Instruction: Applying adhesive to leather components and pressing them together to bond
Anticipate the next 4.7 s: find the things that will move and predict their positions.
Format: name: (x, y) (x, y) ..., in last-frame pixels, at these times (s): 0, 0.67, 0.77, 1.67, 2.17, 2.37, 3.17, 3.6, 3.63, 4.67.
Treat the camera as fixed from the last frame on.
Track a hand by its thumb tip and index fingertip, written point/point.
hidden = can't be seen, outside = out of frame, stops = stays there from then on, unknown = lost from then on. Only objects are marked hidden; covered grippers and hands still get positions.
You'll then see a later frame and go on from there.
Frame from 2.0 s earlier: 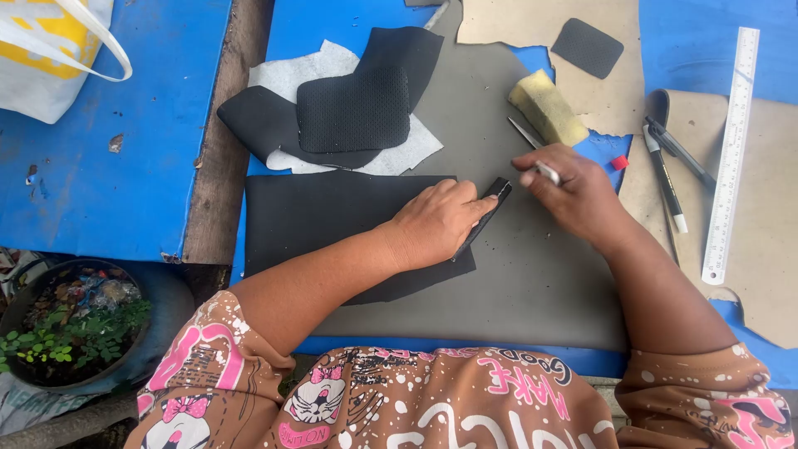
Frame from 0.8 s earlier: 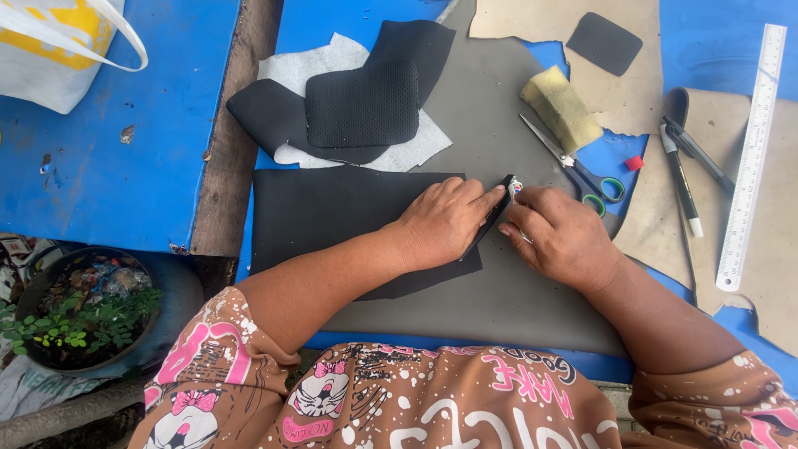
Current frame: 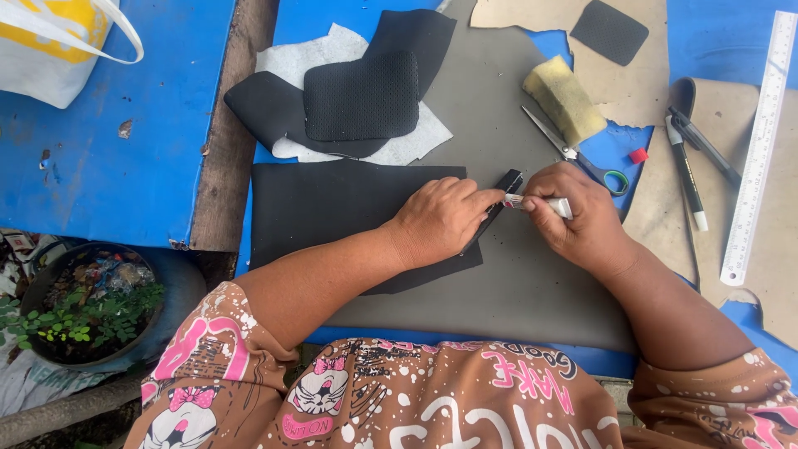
small white glue tube: (539, 205) (478, 254) (497, 232) (516, 247) (518, 240) (540, 218) (601, 187) (537, 186) (539, 187) (528, 212)
small black leather piece with grey backing: (491, 212) (488, 208) (486, 208) (487, 204) (492, 179) (494, 161) (499, 156) (493, 167) (492, 166) (499, 166)
left hand: (479, 212)/(497, 192) (462, 217)/(490, 196) (466, 216)/(491, 196) (447, 158)/(472, 137) (478, 243)/(493, 218) (462, 199)/(456, 206) (462, 164)/(497, 164) (486, 253)/(493, 226) (483, 243)/(488, 223) (482, 232)/(481, 210)
right hand: (524, 201)/(527, 200) (474, 263)/(475, 258) (493, 243)/(493, 237) (511, 248)/(501, 225) (518, 237)/(515, 232) (544, 213)/(540, 206) (636, 167)/(604, 141) (516, 181)/(521, 172) (520, 186)/(530, 177) (507, 219)/(519, 210)

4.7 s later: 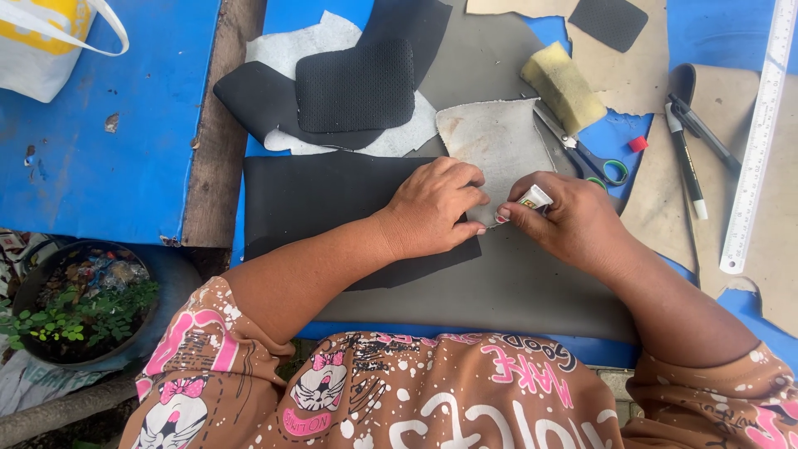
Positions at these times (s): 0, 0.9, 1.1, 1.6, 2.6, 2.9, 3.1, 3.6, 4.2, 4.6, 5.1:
small white glue tube: (526, 203) (565, 194) (565, 180) (556, 182) (548, 198) (554, 191) (514, 202) (586, 185) (559, 208) (555, 186) (578, 143)
small black leather piece with grey backing: (496, 157) (497, 157) (495, 160) (502, 158) (512, 174) (513, 176) (508, 169) stops
left hand: (479, 224)/(478, 202) (483, 225)/(487, 215) (473, 198)/(485, 198) (487, 202)/(516, 196) (502, 300)/(509, 223) (496, 313)/(493, 236) (494, 317)/(487, 245) (502, 291)/(515, 221) (466, 219)/(482, 223) (474, 189)/(483, 194) (510, 293)/(524, 223)
right hand: (504, 211)/(516, 202) (548, 220)/(538, 190) (548, 196)/(546, 184) (545, 201)/(544, 176) (534, 191)/(525, 185) (532, 204)/(537, 186) (497, 213)/(498, 193) (566, 199)/(575, 196) (551, 219)/(547, 211) (545, 199)/(557, 188) (567, 153)/(551, 135)

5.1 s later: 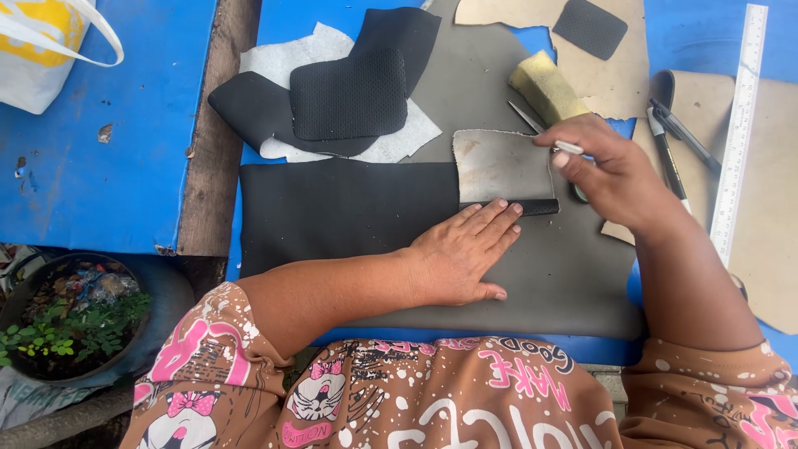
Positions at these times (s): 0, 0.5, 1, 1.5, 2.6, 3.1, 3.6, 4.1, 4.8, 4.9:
small white glue tube: (567, 148) (494, 184) (590, 180) (546, 181) (525, 187) (487, 196) (568, 195) (538, 213) stops
small black leather piece with grey backing: (505, 173) (492, 165) (505, 173) (504, 170) (490, 189) (483, 184) (508, 193) (504, 187) (509, 194) (509, 193)
left hand: (505, 297)/(517, 227) (504, 298)/(516, 229) (497, 280)/(514, 228) (470, 197)/(477, 185) (499, 294)/(506, 238) (499, 296)/(505, 242) (498, 274)/(511, 230) (476, 216)/(494, 206) (477, 227)/(495, 214) (479, 221)/(495, 212)
right hand: (557, 158)/(541, 141) (493, 185)/(488, 172) (572, 183)/(566, 179) (529, 195)/(532, 182) (505, 193)/(504, 173) (483, 198)/(481, 186) (563, 198)/(563, 196) (530, 233)/(526, 213) (536, 236)/(534, 214) (537, 233)/(533, 214)

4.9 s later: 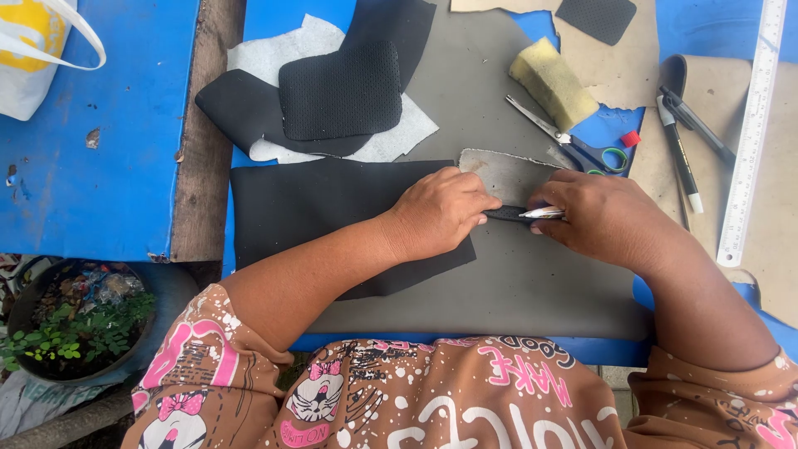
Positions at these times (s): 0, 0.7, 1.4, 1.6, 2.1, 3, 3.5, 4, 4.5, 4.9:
small white glue tube: (541, 213) (528, 198) (499, 171) (509, 169) (538, 191) (574, 149) (499, 173) (577, 156) (528, 213) (543, 182)
small black leather piece with grey backing: (509, 187) (502, 174) (479, 172) (485, 176) (505, 179) (513, 189) (475, 179) (515, 194) (503, 193) (505, 191)
left hand: (479, 217)/(495, 207) (509, 234)/(508, 196) (499, 273)/(501, 216) (500, 273)/(501, 216) (476, 199)/(488, 196) (502, 266)/(515, 205) (503, 271)/(511, 211) (501, 265)/(515, 205) (493, 232)/(499, 200) (474, 184)/(477, 177)
right hand: (538, 227)/(534, 208) (540, 204)/(528, 195) (485, 180)/(488, 153) (499, 181)/(497, 165) (529, 209)/(523, 187) (544, 158)/(539, 144) (483, 179)/(483, 160) (570, 166)/(553, 163) (534, 223)/(529, 208) (532, 193)/(524, 180)

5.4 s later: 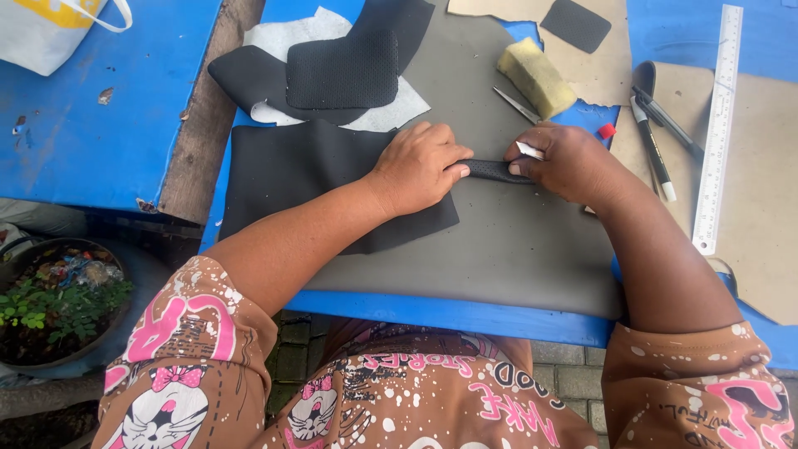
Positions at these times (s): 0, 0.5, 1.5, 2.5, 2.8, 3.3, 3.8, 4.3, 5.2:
small white glue tube: (529, 151) (529, 165) (522, 164) (601, 115) (539, 124) (505, 203) (511, 175) (532, 137) (531, 178)
small black leather piece with grey backing: (494, 171) (494, 179) (472, 145) (514, 146) (489, 161) (492, 163) (491, 170) (496, 173) (485, 145)
left hand: (462, 168)/(463, 156) (466, 178)/(472, 167) (453, 140)/(448, 104) (452, 168)/(477, 173) (432, 192)/(437, 191) (463, 226)/(454, 218) (459, 226)/(453, 218) (469, 215)/(464, 219) (448, 198)/(452, 199)
right hand: (517, 170)/(514, 159) (514, 180)/(510, 166) (491, 182)/(498, 158) (561, 103)/(565, 107) (529, 118)/(526, 113) (503, 244)/(490, 190) (499, 185)/(497, 155) (521, 147)/(529, 127) (516, 191)/(513, 174)

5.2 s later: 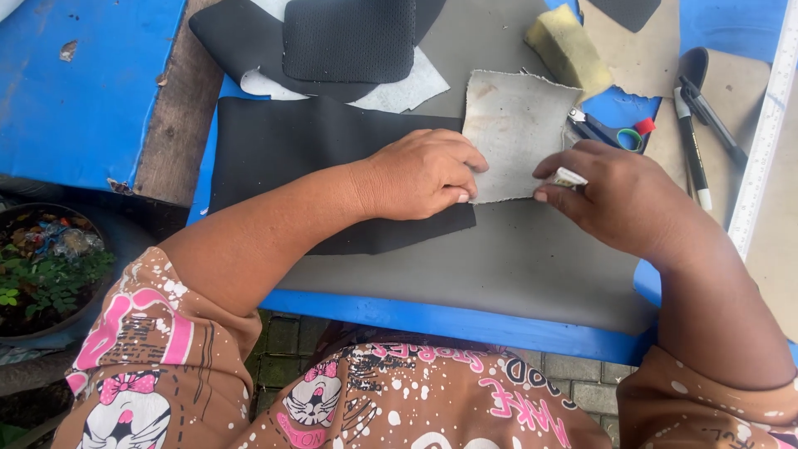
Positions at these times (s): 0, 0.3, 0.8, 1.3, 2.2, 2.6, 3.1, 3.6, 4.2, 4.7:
small white glue tube: (567, 180) (512, 186) (506, 187) (539, 179) (582, 174) (549, 192) (553, 173) (550, 187) (549, 200) (508, 178)
small black leather piece with grey backing: (516, 136) (519, 128) (518, 125) (517, 133) (521, 138) (518, 138) (521, 132) (525, 130) (518, 157) (517, 142)
left hand: (467, 195)/(471, 195) (462, 190)/(479, 184) (462, 186)/(478, 179) (457, 178)/(487, 187) (473, 189)/(487, 203) (468, 219)/(480, 199) (464, 161)/(474, 174) (467, 166)/(469, 192) (496, 280)/(505, 214) (495, 319)/(502, 230)
right hand: (549, 193)/(546, 173) (488, 210)/(487, 185) (480, 204)/(479, 183) (512, 200)/(513, 196) (569, 196)/(569, 213) (542, 212)/(537, 199) (557, 187)/(548, 173) (560, 198)/(539, 184) (541, 224)/(530, 199) (487, 195)/(488, 171)

